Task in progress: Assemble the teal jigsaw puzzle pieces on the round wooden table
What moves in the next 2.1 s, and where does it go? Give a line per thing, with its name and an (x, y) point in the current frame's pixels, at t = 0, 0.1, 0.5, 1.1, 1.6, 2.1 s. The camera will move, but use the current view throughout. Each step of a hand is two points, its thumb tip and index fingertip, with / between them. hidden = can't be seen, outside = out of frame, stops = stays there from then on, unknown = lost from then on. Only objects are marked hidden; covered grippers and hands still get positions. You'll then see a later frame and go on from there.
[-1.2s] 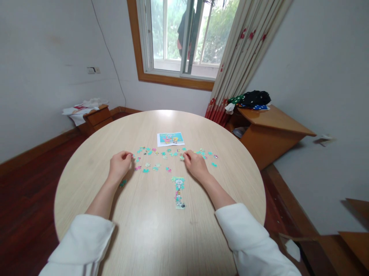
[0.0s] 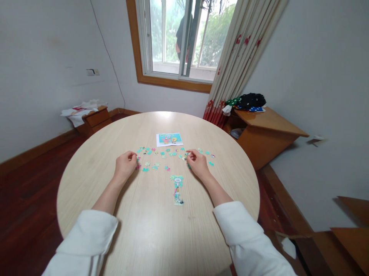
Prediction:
partly assembled puzzle strip: (178, 190) (178, 190) (178, 190) (177, 191) (178, 186) (180, 181)
small teal puzzle piece: (188, 154) (188, 155) (190, 166) stops
left hand: (135, 156)/(138, 157) (136, 156)/(139, 157) (141, 158)/(144, 159) (178, 203)/(184, 185) (188, 201)/(184, 181) (183, 185)/(181, 174)
right hand: (188, 157)/(185, 153) (190, 158)/(186, 153) (195, 162)/(191, 161) (196, 162)/(196, 163) (196, 158)/(194, 159) (194, 162)/(191, 157)

